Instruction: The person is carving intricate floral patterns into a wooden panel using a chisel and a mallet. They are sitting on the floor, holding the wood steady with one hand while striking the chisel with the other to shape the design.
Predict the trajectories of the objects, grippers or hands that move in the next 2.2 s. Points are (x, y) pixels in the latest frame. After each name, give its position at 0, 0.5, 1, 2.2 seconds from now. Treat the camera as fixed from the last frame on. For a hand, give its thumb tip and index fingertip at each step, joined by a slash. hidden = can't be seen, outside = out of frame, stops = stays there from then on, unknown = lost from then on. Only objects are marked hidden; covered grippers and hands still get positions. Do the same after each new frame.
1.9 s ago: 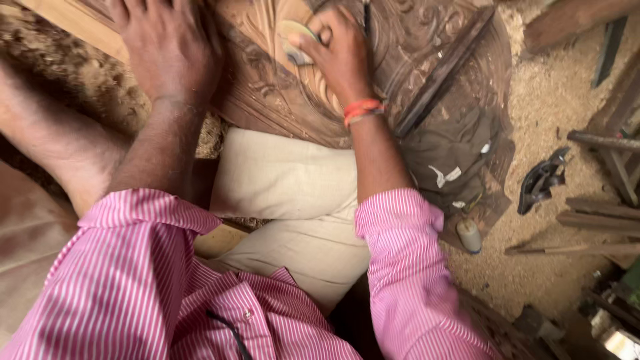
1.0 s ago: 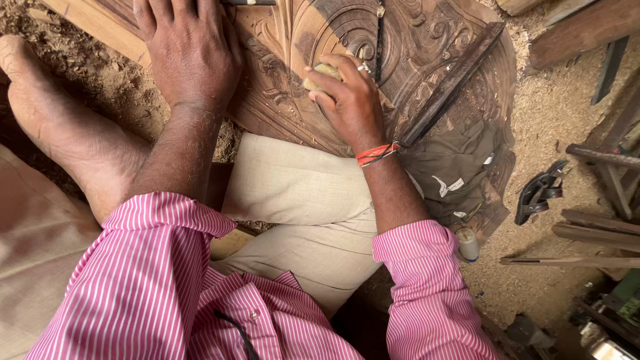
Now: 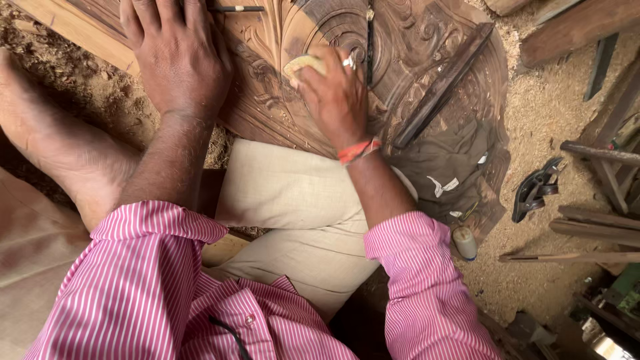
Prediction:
yellowish folded sanding disc: (301, 67) (321, 33) (310, 29) (316, 24)
right hand: (299, 82)/(304, 77) (317, 33)/(326, 32) (314, 47)/(316, 39) (314, 40)/(315, 33)

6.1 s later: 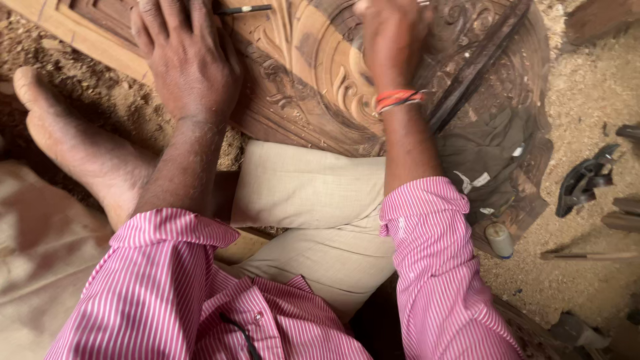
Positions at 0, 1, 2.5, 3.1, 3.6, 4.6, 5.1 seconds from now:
left hand: (209, 22)/outside (205, 20)/outside (204, 9)/outside (201, 7)/outside (208, 7)/outside (210, 16)/outside (208, 9)/outside

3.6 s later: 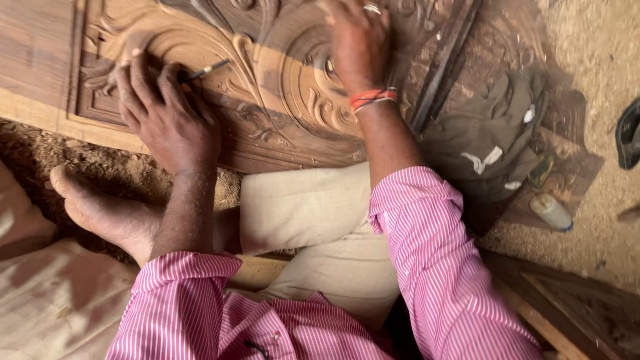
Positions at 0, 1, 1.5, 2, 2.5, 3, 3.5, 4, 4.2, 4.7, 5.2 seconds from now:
yellowish folded sanding disc: hidden (278, 34) (270, 29) (285, 35) (278, 97) (291, 116) (298, 110) (286, 94) (273, 87) (287, 97) (348, 130)
left hand: (180, 82)/(169, 65) (182, 89)/(169, 67) (179, 84)/(163, 66) (177, 83)/(164, 62) (177, 81)/(164, 60) (182, 80)/(163, 60) (179, 80)/(163, 58) (176, 81)/(166, 60) (173, 81)/(160, 57) (175, 75)/(158, 59) (232, 133)/(180, 85)
right hand: (328, 18)/(314, 2) (297, 42)/(281, 30) (296, 37)/(277, 25) (290, 66)/(270, 57) (282, 119)/(271, 96) (284, 132)/(299, 102) (295, 127)/(304, 94) (283, 112)/(295, 81) (274, 111)/(282, 76) (288, 123)/(297, 87) (345, 137)/(345, 122)

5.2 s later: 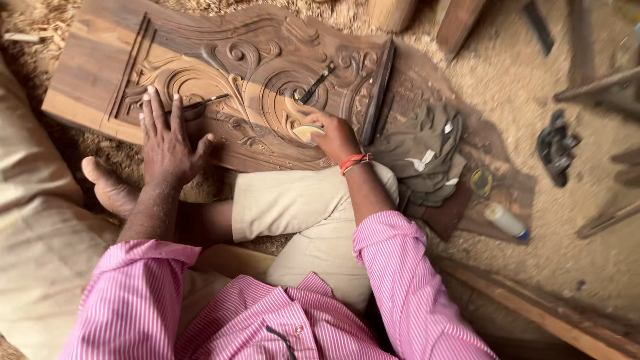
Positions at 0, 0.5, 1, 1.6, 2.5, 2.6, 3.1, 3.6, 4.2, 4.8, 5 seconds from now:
yellowish folded sanding disc: (308, 132) (309, 131) (295, 131) (288, 132) (273, 124) (291, 129) (301, 138) (289, 134) (276, 131) (292, 132) (272, 127)
left hand: (212, 131)/(174, 95) (250, 149)/(208, 107) (253, 158)/(221, 114) (249, 151)/(219, 110) (249, 146)/(221, 106) (248, 146)/(220, 107) (253, 156)/(240, 112) (261, 160)/(246, 108) (261, 157)/(256, 109) stops
right hand: (306, 138)/(305, 126) (300, 138)/(302, 124) (290, 137)/(293, 118) (288, 136)/(294, 121) (277, 132)/(283, 116) (287, 133)/(291, 117) (294, 140)/(301, 123) (292, 137)/(301, 127) (285, 133)/(288, 123) (294, 136)/(294, 123) (279, 131)/(280, 120)

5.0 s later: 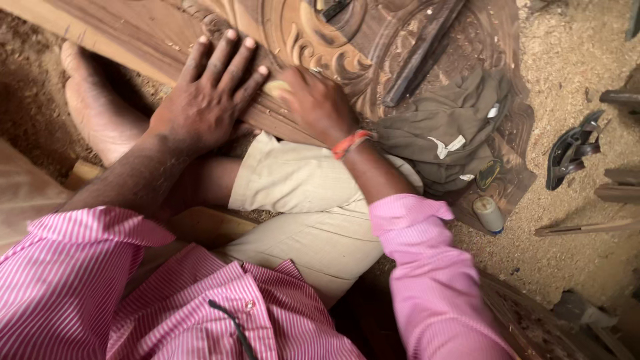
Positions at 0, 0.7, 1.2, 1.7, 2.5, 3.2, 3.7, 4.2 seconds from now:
yellowish folded sanding disc: (277, 89) (296, 68) (272, 29) (274, 18) (314, 80) (320, 89) (378, 35) hidden
flat steel carving chisel: (336, 8) (336, 8) (336, 8) (336, 8) (336, 8) (336, 8) (336, 8) (375, 6)
left hand: (255, 120)/(267, 64) (257, 131)/(273, 72) (257, 132)/(276, 73) (257, 127)/(270, 74) (252, 127)/(258, 63) (257, 130)/(264, 70) (266, 133)/(265, 65) (267, 97)/(264, 73)
right hand: (285, 97)/(291, 83) (298, 73)/(304, 56) (276, 40)/(281, 23) (272, 29)/(280, 19) (319, 83)/(312, 76) (317, 92)/(317, 87) (367, 38)/(374, 28) outside/(378, 12)

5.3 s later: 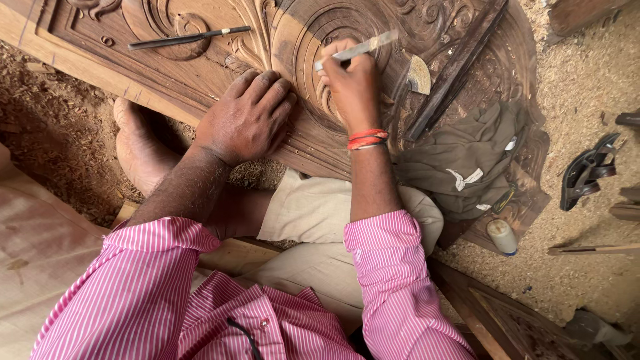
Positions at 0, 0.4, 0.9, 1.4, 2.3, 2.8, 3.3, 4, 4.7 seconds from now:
flat steel carving chisel: (357, 50) (358, 55) (349, 76) (350, 90) (356, 128) (338, 59) (333, 75) (352, 61) (329, 106)
left hand: (289, 124)/(289, 93) (288, 124)/(289, 95) (289, 123)/(290, 94) (287, 121)/(291, 94) (288, 123)/(290, 95) (287, 124)/(290, 95) (288, 123)/(290, 94) (288, 124)/(288, 97) (289, 124)/(283, 105)
right hand: (326, 53)/(327, 49) (328, 41)/(334, 32) (323, 55)/(325, 49) (325, 86)/(322, 76) (332, 121)/(329, 114) (322, 46)/(323, 30) (318, 62)/(318, 46) (333, 60)/(331, 46) (315, 88)/(307, 76)

